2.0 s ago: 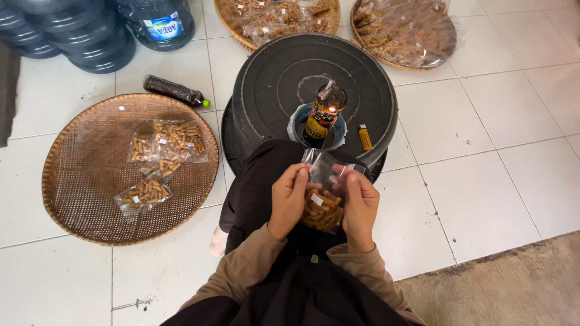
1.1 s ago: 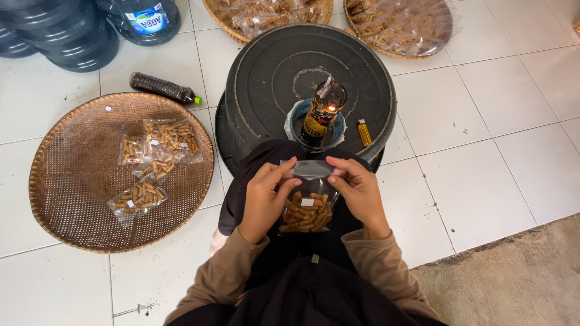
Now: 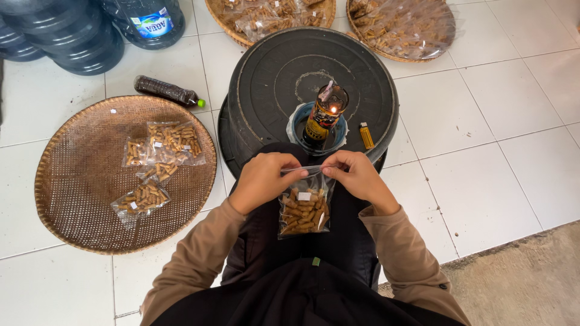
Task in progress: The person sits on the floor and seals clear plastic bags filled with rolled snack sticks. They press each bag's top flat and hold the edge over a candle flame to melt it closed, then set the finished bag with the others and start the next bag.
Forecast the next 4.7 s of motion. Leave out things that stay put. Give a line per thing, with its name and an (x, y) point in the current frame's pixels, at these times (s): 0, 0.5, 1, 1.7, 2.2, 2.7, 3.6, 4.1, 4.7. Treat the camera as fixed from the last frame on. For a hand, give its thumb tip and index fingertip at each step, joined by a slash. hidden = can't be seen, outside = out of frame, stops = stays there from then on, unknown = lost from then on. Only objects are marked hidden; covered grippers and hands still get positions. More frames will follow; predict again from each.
clear plastic bag of snack sticks: (304, 204) (305, 210) (300, 218) (298, 223) (298, 224) (294, 229) (299, 244) (303, 223) (327, 182)
left hand: (305, 174)/(297, 169) (308, 172)/(304, 172) (301, 179)/(298, 178) (297, 184)/(296, 183) (298, 185)/(297, 184) (279, 196)/(278, 193) (305, 219)/(298, 220) (306, 198)/(305, 198) (320, 149)/(325, 155)
right hand: (323, 170)/(323, 168) (315, 175)/(315, 172) (306, 179)/(305, 179) (303, 183)/(304, 184) (303, 185)/(304, 185) (300, 194)/(300, 194) (308, 217)/(309, 217) (334, 190)/(334, 193) (351, 147)/(347, 146)

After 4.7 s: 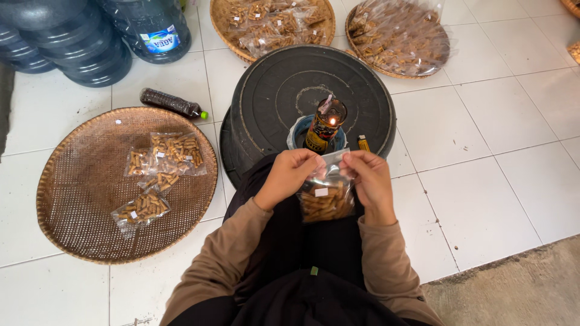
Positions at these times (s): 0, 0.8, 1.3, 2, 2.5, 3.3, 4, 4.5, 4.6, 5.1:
clear plastic bag of snack sticks: (326, 190) (325, 167) (325, 163) (328, 159) (329, 157) (333, 156) (336, 157) (334, 157) (333, 158) (327, 161)
left hand: (320, 158)/(325, 164) (309, 131)/(312, 137) (313, 127)/(313, 132) (315, 125)/(315, 127) (315, 125)/(314, 127) (315, 125)/(314, 125) (318, 125)/(317, 121) (312, 128)/(312, 125) (309, 130)/(309, 127) (298, 134)/(300, 133)
right hand: (350, 157)/(345, 156) (337, 127)/(335, 130) (339, 122)/(338, 126) (347, 120)/(345, 123) (351, 120)/(349, 122) (360, 119)/(358, 121) (365, 120)/(363, 122) (360, 121)/(358, 123) (357, 121)/(355, 124) (347, 122)/(345, 125)

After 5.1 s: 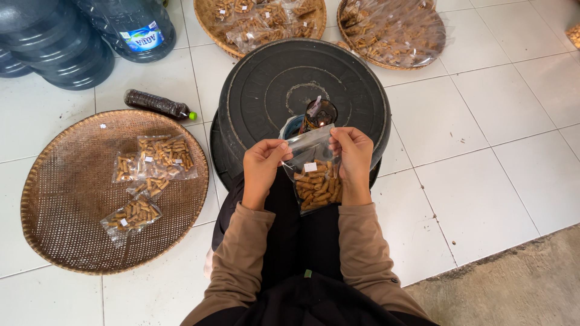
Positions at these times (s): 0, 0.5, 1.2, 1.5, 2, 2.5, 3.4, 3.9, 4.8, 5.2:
clear plastic bag of snack sticks: (315, 172) (317, 170) (324, 168) (327, 168) (332, 167) (335, 167) (343, 169) (348, 169) (338, 168) (332, 167)
left hand: (283, 144)/(285, 142) (288, 139)/(290, 137) (298, 135)/(289, 123) (302, 135)/(291, 121) (306, 133)/(295, 120) (311, 134)/(298, 120) (319, 134)/(301, 130) (325, 134)/(304, 131) (309, 136)/(292, 135) (303, 137)/(285, 137)
right hand: (336, 129)/(334, 133) (342, 127)/(340, 131) (353, 127)/(351, 129) (357, 128)/(356, 130) (363, 128)/(362, 130) (368, 130)/(367, 132) (378, 132)/(377, 133) (385, 134)/(382, 136) (372, 131)/(369, 133) (365, 129)/(362, 131)

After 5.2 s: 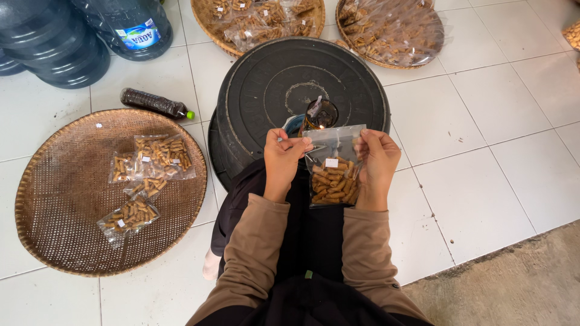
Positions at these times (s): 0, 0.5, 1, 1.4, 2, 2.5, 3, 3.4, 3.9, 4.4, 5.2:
clear plastic bag of snack sticks: (334, 168) (329, 168) (326, 169) (321, 170) (315, 171) (310, 172) (306, 173) (306, 173) (311, 168) (319, 169) (335, 167)
left hand: (305, 138)/(287, 138) (299, 140)/(282, 140) (293, 141)/(278, 141) (286, 145)/(272, 145) (279, 148)/(263, 149) (273, 151)/(259, 151) (269, 153)/(254, 153) (268, 154)/(253, 153) (277, 146)/(262, 144) (287, 144)/(272, 142) (309, 135)/(292, 132)
right hand: (367, 131)/(365, 132) (360, 130)/(358, 132) (356, 130)/(353, 132) (348, 131)/(346, 133) (338, 130)/(337, 135) (333, 132)/(331, 135) (328, 134)/(326, 136) (327, 134)/(326, 136) (337, 130)/(334, 133) (349, 132)/(347, 134) (372, 135)/(371, 138)

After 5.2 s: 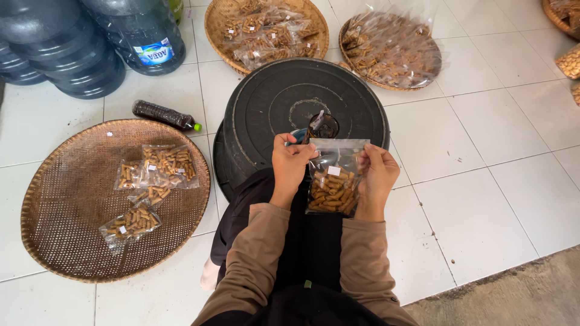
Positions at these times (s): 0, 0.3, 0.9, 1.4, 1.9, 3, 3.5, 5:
clear plastic bag of snack sticks: (335, 178) (344, 182) (319, 217) (279, 224) (245, 248) (141, 218) stops
dark woven tray of unsealed snack bags: (391, 50) (391, 50) (391, 50) (391, 50) (391, 50) (391, 50) (391, 50) (421, 57)
left hand: (311, 144)/(295, 141) (322, 147)/(303, 144) (316, 210)/(292, 216) (247, 209)/(230, 219) (239, 246)/(234, 232) (102, 189)/(102, 201) (254, 188)/(243, 187) (333, 155)/(327, 156)
right hand: (370, 145)/(369, 148) (381, 152)/(380, 154) (299, 236)/(311, 200) (332, 228)/(346, 206) (270, 219)/(262, 216) (372, 196)/(372, 192) (449, 116)/(449, 116) (423, 84)/(429, 77)

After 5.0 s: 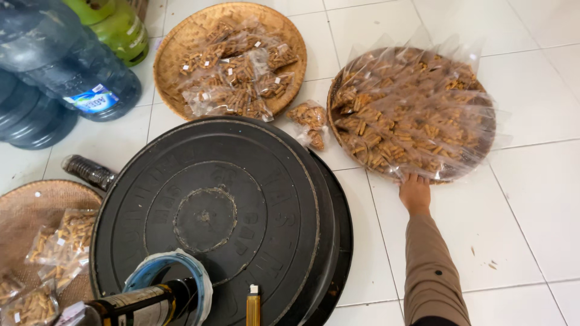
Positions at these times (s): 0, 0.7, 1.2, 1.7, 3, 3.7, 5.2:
dark woven tray of unsealed snack bags: (411, 114) (434, 230) outside outside outside stops
left hand: (202, 302)/(198, 299) outside outside outside outside outside outside
right hand: (391, 175)/(405, 163) outside/(406, 318) outside outside outside unknown

